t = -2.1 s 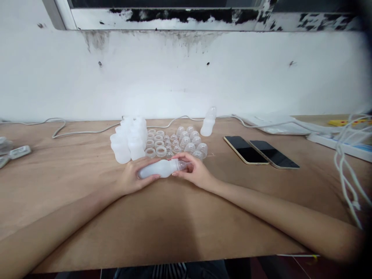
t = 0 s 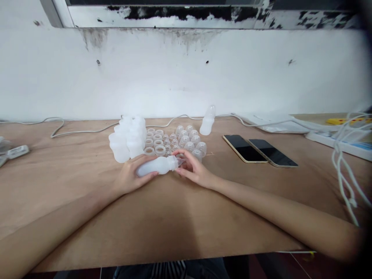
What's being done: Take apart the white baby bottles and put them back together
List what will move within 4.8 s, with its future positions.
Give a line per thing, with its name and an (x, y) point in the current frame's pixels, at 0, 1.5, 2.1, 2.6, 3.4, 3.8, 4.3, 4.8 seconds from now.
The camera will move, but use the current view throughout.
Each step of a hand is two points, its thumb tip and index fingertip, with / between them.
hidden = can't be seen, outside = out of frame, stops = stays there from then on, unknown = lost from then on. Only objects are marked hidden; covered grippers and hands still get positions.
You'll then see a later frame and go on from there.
white baby bottle body: (155, 166) (156, 168) (159, 169) (153, 159) (150, 156) (153, 158) (155, 162) (157, 167)
clear collar with nipple: (174, 163) (174, 166) (177, 166) (170, 155) (166, 149) (168, 151) (171, 156) (172, 161)
clear dome cap: (196, 155) (196, 155) (196, 155) (194, 158) (183, 167) (187, 150) (181, 155) (180, 158)
left hand: (156, 172)/(158, 157) (157, 175)/(159, 160) (158, 178)/(161, 161) (156, 168)/(152, 153) (151, 163)/(149, 152) (153, 163)/(150, 153) (156, 169)/(154, 156) (159, 171)/(156, 164)
right hand: (176, 168)/(173, 156) (173, 167)/(172, 161) (173, 161)/(177, 167) (186, 148)/(190, 142) (179, 167)/(181, 160) (190, 147)/(189, 144) (177, 162)/(179, 149) (176, 167)/(174, 153)

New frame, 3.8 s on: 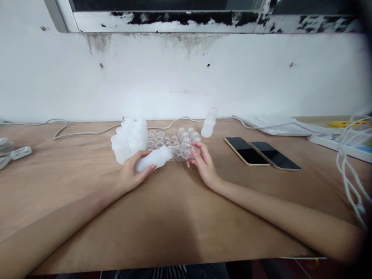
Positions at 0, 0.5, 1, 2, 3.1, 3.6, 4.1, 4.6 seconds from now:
white baby bottle body: (154, 160) (156, 164) (158, 169) hidden (212, 133) stops
clear collar with nipple: (169, 153) (172, 158) (173, 164) hidden (216, 122) stops
clear dome cap: (188, 152) (182, 157) (181, 161) hidden (219, 117) stops
left hand: (154, 165)/(151, 155) (157, 171)/(155, 157) (160, 173)/(157, 166) (162, 177)/(164, 173) (164, 179)/(166, 175) (159, 188)/(164, 165) stops
right hand: (191, 149)/(190, 146) (178, 164)/(180, 151) (177, 169)/(175, 155) unknown

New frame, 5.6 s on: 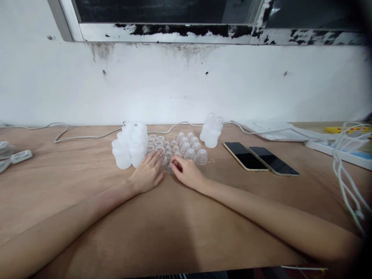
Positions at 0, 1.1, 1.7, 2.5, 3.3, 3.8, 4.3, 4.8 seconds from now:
clear screw ring: (162, 157) (158, 163) (160, 165) (164, 168) (168, 169) stops
clear silicone nipple: (171, 167) (177, 159) (177, 159) (170, 167) (168, 169) (167, 171) stops
left hand: (164, 172)/(165, 158) (162, 168)/(158, 159) (163, 171)/(161, 159) (165, 175)/(167, 161) (167, 174)/(166, 164) (164, 175)/(164, 172) (166, 170)/(164, 170) (164, 172)/(165, 168)
right hand: (172, 164)/(171, 165) (175, 165)/(174, 153) (179, 160)/(171, 151) (171, 169)/(167, 167) (169, 164)/(164, 166) (170, 171)/(163, 169) (171, 170)/(162, 165) (169, 173)/(164, 168)

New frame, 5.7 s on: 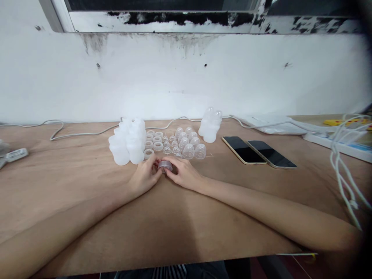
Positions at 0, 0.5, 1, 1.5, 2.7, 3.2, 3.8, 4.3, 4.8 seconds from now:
clear screw ring: (165, 166) (163, 164) (165, 165) (166, 167) (164, 165) (164, 166) (162, 167) (164, 159) (168, 153)
clear silicone nipple: (165, 167) (164, 165) (165, 166) (166, 168) (164, 167) (164, 168) (162, 168) (164, 159) (169, 154)
white baby bottle body: (135, 152) (135, 152) (135, 152) (135, 152) (135, 152) (135, 152) (135, 152) (138, 153) (150, 160)
left hand: (161, 168)/(162, 165) (161, 165)/(160, 162) (163, 164)/(162, 164) (163, 166)/(162, 166) (164, 168)/(159, 165) (163, 169)/(159, 167) (160, 166)/(159, 166) (143, 145)/(135, 132) (159, 162)/(151, 143)
right hand: (167, 170)/(160, 162) (167, 166)/(159, 157) (169, 163)/(160, 155) (168, 165)/(162, 163) (169, 168)/(161, 163) (169, 167)/(160, 163) (163, 171)/(159, 164) (167, 158)/(164, 155) (172, 154)/(170, 149)

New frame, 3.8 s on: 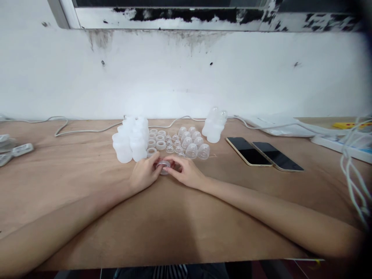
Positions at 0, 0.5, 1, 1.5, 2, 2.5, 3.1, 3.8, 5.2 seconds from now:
clear screw ring: (164, 166) (167, 158) (171, 152) (172, 151) (176, 156) (178, 163) (175, 164) stops
clear silicone nipple: (164, 167) (167, 158) (172, 153) (173, 150) (179, 155) (184, 164) (180, 164) (181, 163) hidden
white baby bottle body: (139, 150) (141, 152) (153, 159) (155, 155) (160, 161) (159, 166) (156, 166) (158, 166) (160, 163)
left hand: (163, 165)/(162, 165) (146, 144)/(139, 130) (162, 160)/(154, 142) (163, 165)/(155, 151) (160, 170)/(162, 151) (159, 175)/(160, 157) (159, 171)/(160, 162) (160, 176)/(162, 157) (158, 170)/(161, 155)
right hand: (166, 170)/(162, 163) (170, 157)/(167, 154) (175, 153)/(173, 148) (177, 151)/(177, 146) (174, 166)/(172, 156) (173, 172)/(169, 157) (175, 172)/(168, 163) (175, 163)/(175, 163) (172, 151)/(176, 166)

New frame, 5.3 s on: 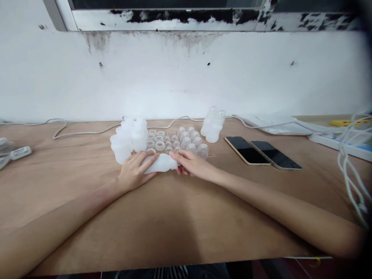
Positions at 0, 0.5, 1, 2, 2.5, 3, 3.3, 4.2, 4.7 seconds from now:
clear screw ring: (174, 162) (170, 153) (167, 148) (169, 154) (169, 155) (170, 158) (172, 159) (229, 129) (224, 128)
clear silicone nipple: hidden (176, 150) (172, 145) (176, 151) (176, 155) (177, 156) (179, 157) (231, 122) (227, 121)
white baby bottle body: (159, 164) (155, 159) (151, 155) (154, 160) (153, 162) (153, 166) (157, 165) (227, 141) (219, 139)
clear dome cap: (202, 151) (205, 155) (185, 157) (180, 149) (178, 155) (180, 155) (182, 156) (232, 121) (228, 120)
left hand: (157, 170)/(159, 155) (157, 166)/(154, 151) (155, 162)/(151, 149) (157, 168)/(154, 152) (156, 170)/(153, 153) (158, 167)/(160, 166) (160, 172)/(160, 162) stops
right hand: (171, 152)/(177, 164) (208, 158)/(204, 146) (187, 165)/(184, 154) (177, 157)/(177, 144) (176, 163)/(172, 148) (179, 165)/(170, 150) (179, 168)/(171, 151) (221, 128)/(233, 127) (219, 123)/(232, 120)

